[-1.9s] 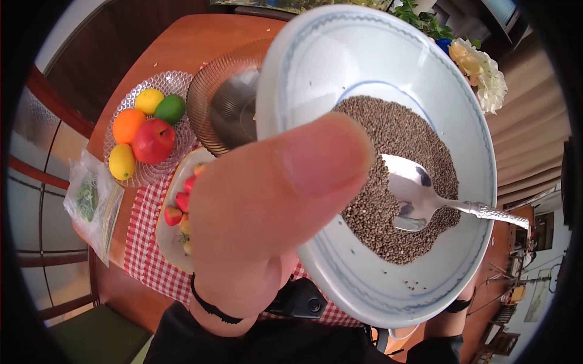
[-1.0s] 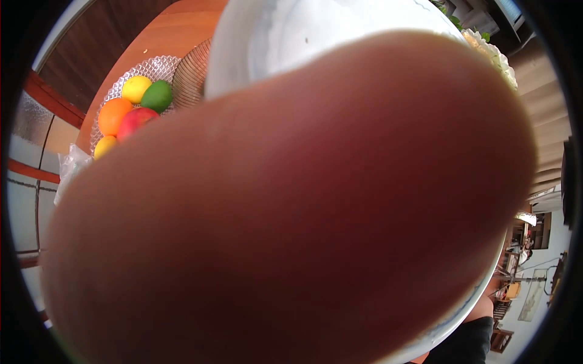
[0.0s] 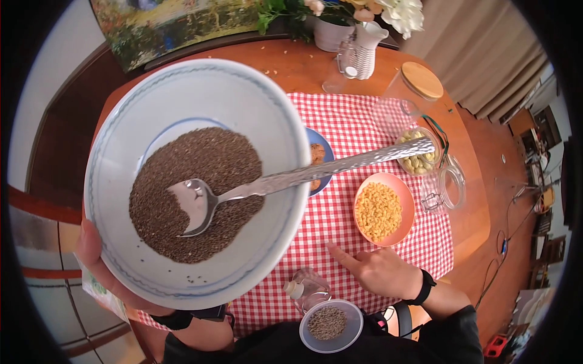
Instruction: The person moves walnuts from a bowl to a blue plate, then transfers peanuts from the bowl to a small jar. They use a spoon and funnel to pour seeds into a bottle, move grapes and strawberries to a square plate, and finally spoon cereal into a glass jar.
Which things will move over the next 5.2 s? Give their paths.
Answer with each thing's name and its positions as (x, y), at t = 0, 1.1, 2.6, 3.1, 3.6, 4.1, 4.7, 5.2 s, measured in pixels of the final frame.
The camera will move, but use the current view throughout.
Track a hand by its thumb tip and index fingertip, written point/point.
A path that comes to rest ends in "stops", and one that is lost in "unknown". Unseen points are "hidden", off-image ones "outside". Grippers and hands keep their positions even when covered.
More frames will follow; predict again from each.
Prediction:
white and blue ceramic bowl of seeds: (197, 184) (180, 182) (190, 190) (195, 194) (183, 200) (167, 202) (150, 209) (151, 211)
metal spoon: (278, 181) (273, 162) (282, 180) (283, 187) (264, 194) (228, 199) (198, 206) (199, 212)
left hand: (84, 236)/(101, 187) (81, 232)/(114, 179) (79, 239)/(111, 184) (74, 236)/(104, 185) (72, 237)/(102, 188) (67, 240)/(103, 184) (62, 246)/(93, 184) (65, 250)/(96, 192)
right hand: (362, 265)/(335, 243) (407, 290)/(390, 273) (357, 281)/(336, 261) (348, 282)/(334, 257) (308, 260)/(288, 232) (291, 228)/(282, 223) (295, 239)/(292, 231) (298, 234)/(304, 232)

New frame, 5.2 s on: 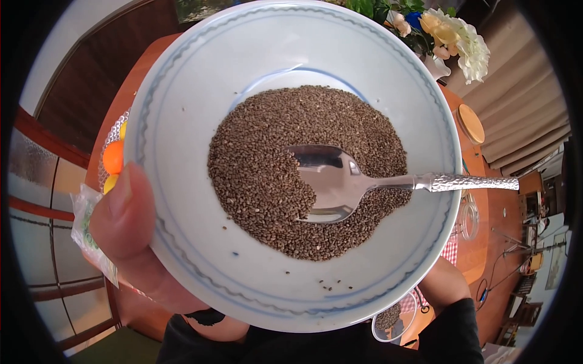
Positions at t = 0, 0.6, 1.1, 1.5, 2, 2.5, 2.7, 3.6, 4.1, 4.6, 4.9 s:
white and blue ceramic bowl of seeds: (297, 167) (294, 167) (287, 169) (270, 163) (314, 167) (320, 169) (337, 178) (332, 183) (314, 200) (297, 208) (291, 213)
metal spoon: (396, 183) (395, 183) (392, 183) (387, 174) (403, 182) (407, 189) (420, 197) (425, 203) (423, 217) (415, 223) (409, 229)
left hand: (96, 190)/(186, 115) (97, 190)/(185, 122) (89, 189)/(166, 117) (69, 193)/(145, 112) (90, 206)/(169, 114) (94, 215)/(193, 118) (96, 219)/(198, 119) (94, 211)/(176, 118) (87, 202)/(149, 130) (84, 205)/(147, 126) (80, 204)/(145, 122)
right hand: (347, 229)/(351, 229) (346, 232)/(350, 235) (348, 232)/(350, 231) (405, 248)/(381, 217) (442, 323)/(431, 313) (420, 334)/(426, 327) (415, 332)/(420, 325) (377, 348)/(412, 288) (374, 345)/(399, 291) (374, 345)/(400, 287) (371, 342)/(400, 284)

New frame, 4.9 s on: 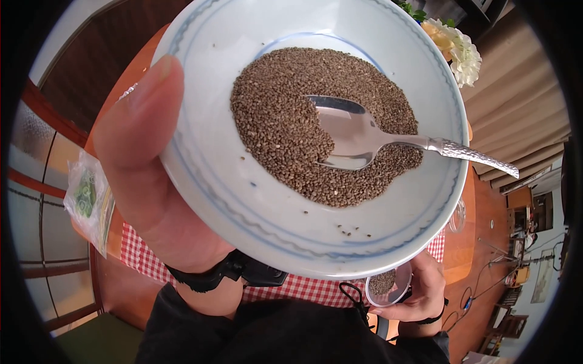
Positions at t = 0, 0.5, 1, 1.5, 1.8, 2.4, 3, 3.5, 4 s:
white and blue ceramic bowl of seeds: (314, 127) (312, 128) (309, 127) (308, 128) (309, 128) (295, 130) (287, 134) (266, 144) (258, 144)
metal spoon: (406, 140) (404, 138) (403, 137) (403, 137) (403, 138) (387, 138) (377, 140) (348, 146) (336, 146)
clear plastic funnel: (388, 285) (389, 285) (391, 286) (392, 288) (394, 288) (400, 288) (407, 290) (413, 292) (418, 293)
left hand: (122, 95)/(209, 44) (119, 112)/(192, 56) (115, 114)/(187, 61) (116, 114)/(182, 62) (118, 118)/(182, 69) (115, 101)/(234, 46) (111, 113)/(234, 50) (98, 100)/(238, 27) (94, 102)/(234, 39)
right hand: (370, 311)/(397, 245) (370, 312)/(398, 240) (370, 313)/(397, 244) (370, 316)/(401, 245) (370, 315)/(403, 244) (372, 316)/(411, 243) (379, 317)/(416, 245) (384, 321)/(427, 247) (390, 327)/(437, 247)

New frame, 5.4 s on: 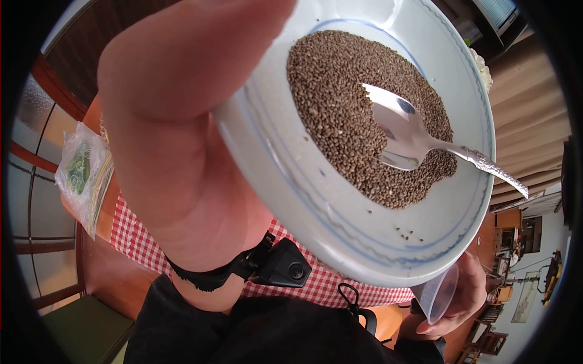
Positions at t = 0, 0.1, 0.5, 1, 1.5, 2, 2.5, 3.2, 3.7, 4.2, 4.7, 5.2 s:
left hand: (134, 27)/outside (132, 28)/outside (134, 35)/(328, 6) (134, 26)/(322, 1) (118, 44)/(303, 11) (119, 40)/outside (121, 36)/(314, 2) (129, 29)/(328, 1) (139, 50)/(315, 16) (134, 39)/(317, 4) (117, 44)/(303, 4) (116, 40)/(308, 3)
right hand: (402, 338)/(462, 256) (402, 341)/(463, 258) (400, 344)/(463, 259) (409, 345)/(475, 256) (415, 344)/(476, 256) (414, 343)/(477, 257) (411, 344)/(475, 260) (409, 351)/(481, 262) (407, 350)/(482, 262) (404, 350)/(472, 266) stops

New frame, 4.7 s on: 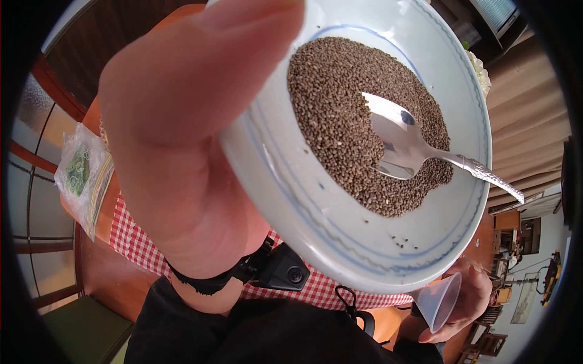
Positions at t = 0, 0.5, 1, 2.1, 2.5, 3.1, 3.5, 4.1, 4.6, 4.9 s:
white and blue ceramic bowl of seeds: (359, 134) (357, 134) (356, 135) (362, 123) (345, 111) (354, 115) (358, 103) (287, 9) (324, 97) (345, 79)
metal spoon: (440, 154) (439, 154) (438, 155) (438, 139) (414, 118) (426, 123) (421, 112) (390, 91) (348, 67) (410, 96)
clear plastic funnel: (438, 303) (437, 303) (436, 304) (395, 289) stops
left hand: (122, 50)/(306, 12) (120, 45)/(311, 10) (119, 46)/(322, 13) (132, 45)/(286, 9) (142, 34)/(293, 3) (148, 48)/(274, 11) (176, 64)/(307, 27) (206, 136)/(288, 61) (194, 141)/(296, 38) (193, 52)/(319, 29)
right hand: (402, 346)/(473, 267) (403, 348)/(472, 268) (407, 344)/(479, 264) (377, 246)/(376, 230) (365, 233)/(362, 218) (367, 234)/(362, 218) (360, 241)/(352, 228) (332, 191)/(327, 183) (333, 189)/(329, 183) (340, 192)/(337, 186)

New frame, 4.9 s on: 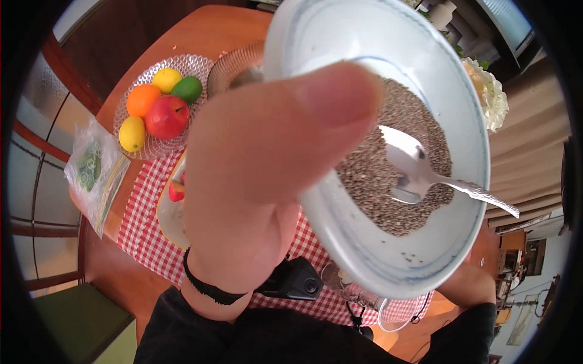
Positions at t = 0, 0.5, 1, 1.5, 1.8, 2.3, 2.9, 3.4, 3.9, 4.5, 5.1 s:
white and blue ceramic bowl of seeds: (380, 150) (424, 158) (473, 224) (472, 240) (467, 243) (469, 241) (476, 245) (479, 246) (475, 240) (467, 229) (460, 220)
metal spoon: (443, 180) (469, 200) (482, 264) (478, 280) (474, 283) (476, 287) (505, 296) (487, 298) (467, 287) (464, 278) (463, 281)
left hand: (211, 115)/(353, 70) (241, 102)/(357, 58) (444, 227)/(457, 161) (456, 254)/(454, 180) (454, 259)/(449, 181) (449, 263)/(447, 181) (458, 263)/(457, 184) (465, 268)/(460, 181) (466, 256)/(452, 188) (455, 239)/(443, 175) (439, 216)/(436, 167)
right hand: (352, 212)/(349, 206) (462, 320)/(444, 325) (426, 335)/(431, 326) (423, 331)/(434, 325) (418, 328)/(430, 320) (447, 314)/(447, 308) (515, 326)/(515, 312) (484, 336)/(499, 322) (495, 304)/(488, 293) (498, 297)/(493, 287) (498, 295)/(492, 286)

